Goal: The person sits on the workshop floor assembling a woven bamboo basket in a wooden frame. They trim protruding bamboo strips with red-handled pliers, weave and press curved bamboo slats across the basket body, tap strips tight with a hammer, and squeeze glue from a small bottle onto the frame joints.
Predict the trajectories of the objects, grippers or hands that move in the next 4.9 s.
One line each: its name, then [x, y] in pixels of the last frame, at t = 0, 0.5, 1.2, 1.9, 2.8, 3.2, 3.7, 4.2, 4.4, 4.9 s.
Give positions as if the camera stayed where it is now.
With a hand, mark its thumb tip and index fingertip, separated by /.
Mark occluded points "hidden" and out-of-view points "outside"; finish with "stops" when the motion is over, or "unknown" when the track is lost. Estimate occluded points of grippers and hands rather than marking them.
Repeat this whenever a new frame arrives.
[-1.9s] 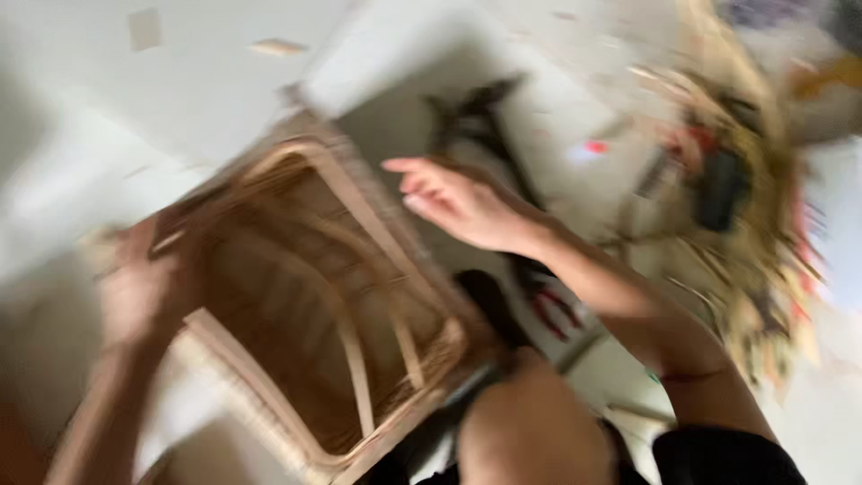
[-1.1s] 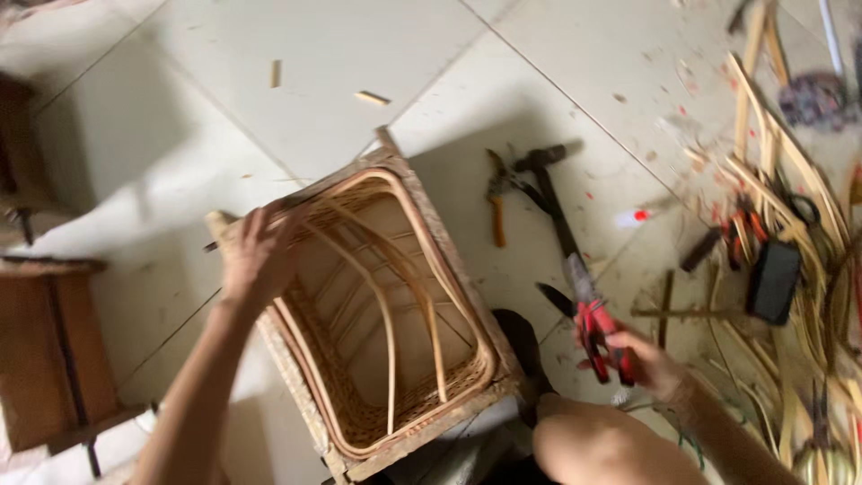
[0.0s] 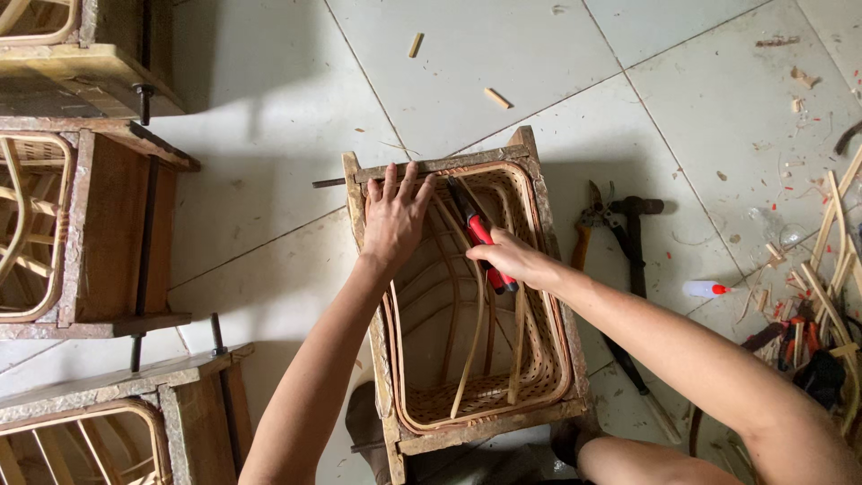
red-handled pliers: [482, 238] [486, 231] [487, 233] [543, 259] [445, 228] [439, 227] stops
left hand: [409, 209]/[432, 171] [422, 207]/[437, 169] [423, 210]/[441, 172] [384, 311]/[351, 275] [394, 225]/[379, 192] [395, 221]/[376, 194] [387, 221]/[378, 195] [381, 225]/[376, 201] [385, 223]/[377, 195] [387, 220]/[375, 202]
right hand: [468, 255]/[490, 237] [473, 246]/[490, 244] [478, 249]/[503, 220] [539, 277]/[518, 248] [441, 241]/[454, 236] [435, 245]/[452, 237] [427, 243]/[439, 254] [430, 244]/[441, 251] [431, 248]/[444, 253] [426, 242]/[441, 240]

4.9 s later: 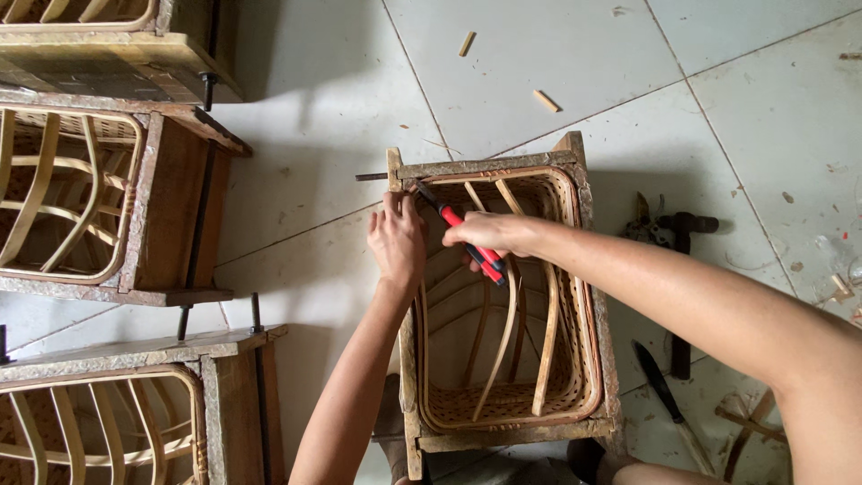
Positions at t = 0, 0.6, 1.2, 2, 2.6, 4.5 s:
red-handled pliers: [459, 229] [459, 226] [459, 226] [467, 235] [469, 240] [630, 249]
left hand: [414, 217]/[404, 198] [411, 218]/[406, 204] [408, 224]/[405, 207] [415, 200]/[422, 184] [414, 198]/[405, 178] outside
right hand: [449, 241]/[466, 241] [450, 237]/[465, 233] [452, 237]/[466, 240] [461, 244]/[466, 253] [460, 255]/[474, 250] [639, 271]/[598, 253]

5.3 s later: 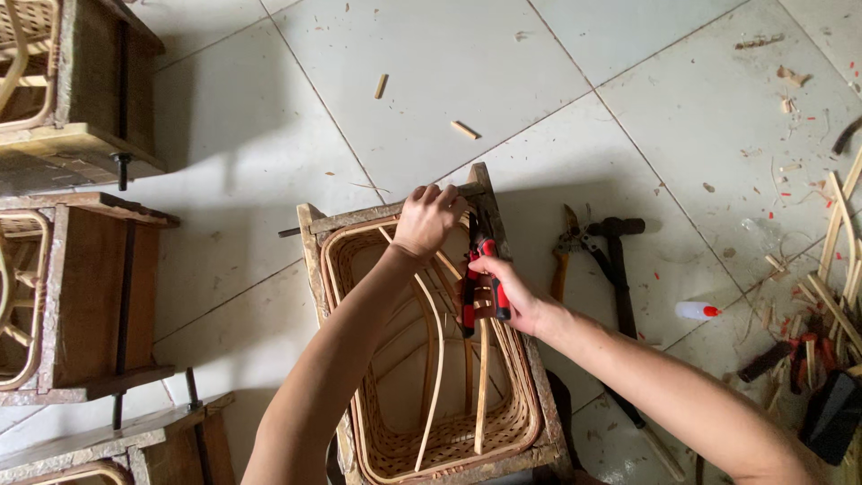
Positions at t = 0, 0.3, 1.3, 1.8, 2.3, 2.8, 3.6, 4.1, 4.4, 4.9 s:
woven bamboo basket in wooden frame: [428, 344] [429, 346] [429, 340] [373, 300] [396, 311] [408, 327] [408, 331] stops
red-handled pliers: [482, 263] [488, 266] [590, 432] [547, 248] [547, 234] [507, 266] [502, 269] [506, 270] stops
left hand: [449, 213]/[457, 199] [452, 214]/[458, 204] [362, 233]/[336, 217] [239, 288]/[219, 280] [295, 398]/[285, 393] [466, 213]/[470, 199] [464, 216]/[471, 206] [463, 219]/[470, 208] stops
right hand: [476, 263]/[465, 280] [482, 265]/[469, 278] [586, 474]/[597, 433] [546, 275]/[558, 236] [532, 253]/[522, 235] [498, 275]/[490, 287] [495, 267]/[482, 277] [504, 267]/[483, 276] [498, 268]/[485, 280] [504, 261]/[493, 279]

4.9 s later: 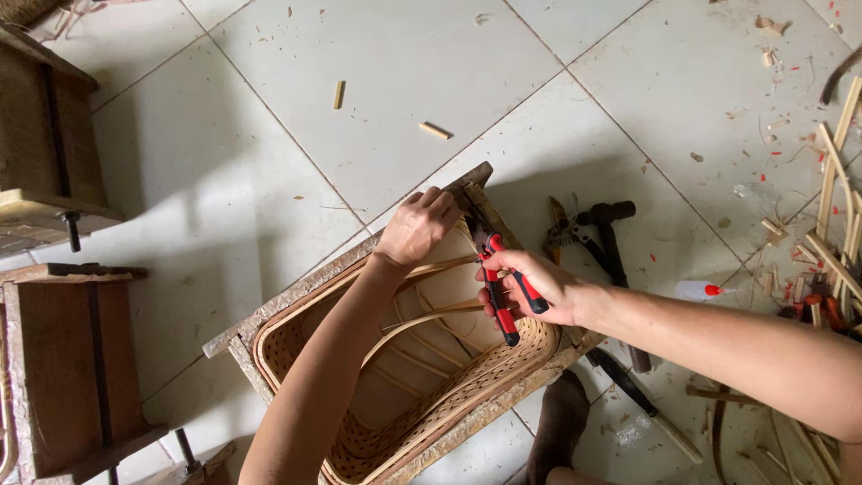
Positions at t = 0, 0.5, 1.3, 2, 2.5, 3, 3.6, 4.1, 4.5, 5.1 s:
woven bamboo basket in wooden frame: [401, 344] [403, 343] [401, 345] [395, 335] [392, 302] [417, 329] [419, 329] [421, 328] stops
red-handled pliers: [500, 269] [485, 265] [493, 262] [597, 380] [532, 219] [459, 249] [451, 241] [460, 239] [460, 254] [429, 248]
left hand: [440, 222]/[450, 212] [416, 237]/[422, 222] [414, 234]/[425, 215] [305, 300]/[291, 284] [288, 365]/[279, 350] [360, 233]/[374, 212] [397, 201]/[405, 186] [401, 199]/[405, 186] [384, 207]/[386, 189] [347, 220]/[353, 208]
right hand: [489, 261]/[481, 279] [477, 270]/[475, 277] [482, 264]/[489, 281] [598, 412]/[567, 362] [532, 237]/[514, 214] [452, 258]/[441, 274] [442, 247]/[443, 252] [445, 242]/[451, 246] [450, 266]/[449, 262] [423, 254]/[428, 264]

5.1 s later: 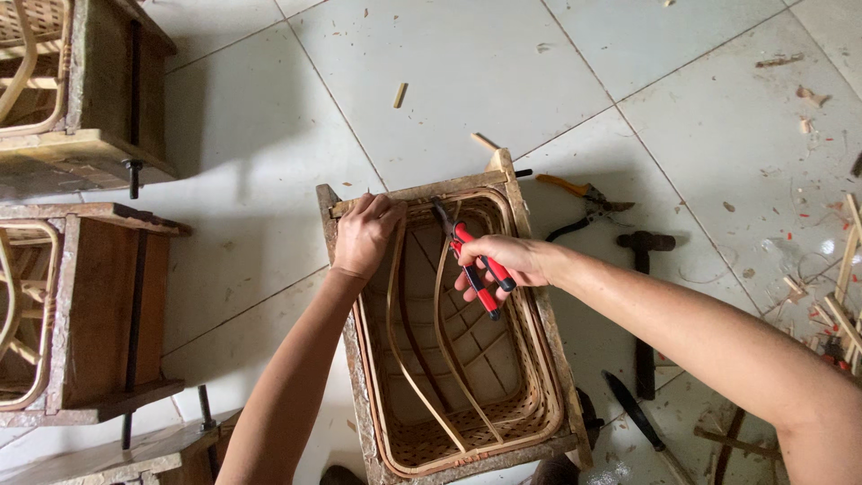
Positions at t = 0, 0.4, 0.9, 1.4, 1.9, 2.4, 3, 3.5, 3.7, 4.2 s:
woven bamboo basket in wooden frame: [453, 330] [454, 331] [451, 325] [443, 319] [444, 305] [449, 300] [454, 298] stops
red-handled pliers: [469, 256] [467, 254] [466, 252] [594, 304] [573, 329] [594, 326] [448, 381] stops
left hand: [393, 217]/[401, 206] [397, 215]/[401, 208] [333, 302]/[321, 275] [370, 391]/[344, 348] [386, 434]/[352, 380] [376, 426]/[359, 385] [393, 411]/[363, 364] stops
right hand: [463, 260]/[464, 271] [457, 260]/[464, 277] [462, 255]/[458, 256] [585, 320]/[602, 289] [566, 351]/[581, 316] [584, 337]/[586, 320] [487, 397]/[465, 376] [489, 390]/[455, 366] [495, 391]/[453, 362] [490, 391]/[454, 370]

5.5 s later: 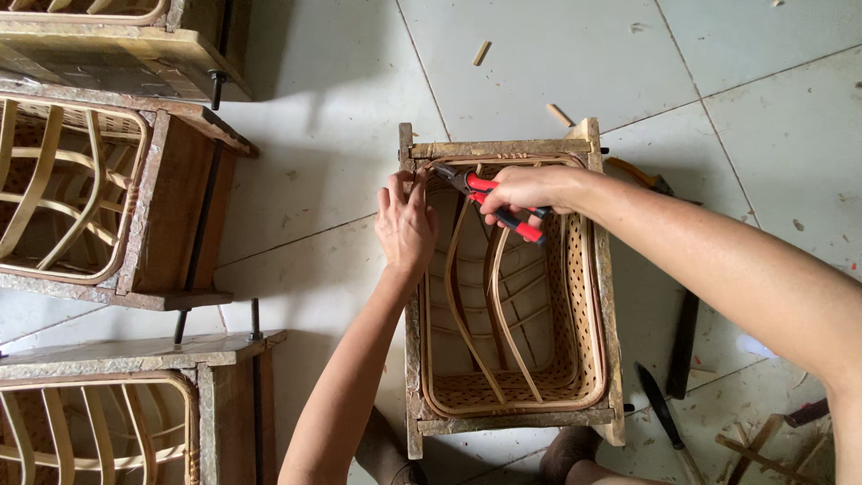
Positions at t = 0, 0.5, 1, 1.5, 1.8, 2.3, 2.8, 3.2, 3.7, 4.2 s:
woven bamboo basket in wooden frame: [512, 286] [511, 285] [512, 285] [494, 286] [491, 288] [464, 275] [423, 205] [437, 200] [455, 238] [472, 275]
red-handled pliers: [485, 197] [476, 198] [473, 201] [473, 214] [655, 295] [623, 401] [616, 424] [601, 432] [595, 438] [595, 438]
left hand: [426, 211]/[421, 168] [425, 211]/[420, 178] [426, 210]/[424, 180] [413, 206]/[412, 191] [410, 344]/[383, 295] [374, 355]/[369, 345] [359, 199]/[354, 165] [441, 262]/[424, 221] unknown
right hand: [483, 211]/[493, 220] [472, 209]/[481, 218] [468, 215]/[481, 213] [475, 228]/[487, 240] [646, 305]/[634, 291] [616, 420]/[650, 395] [635, 441]/[642, 430] [639, 457]/[638, 447] [763, 482]/[765, 471] outside

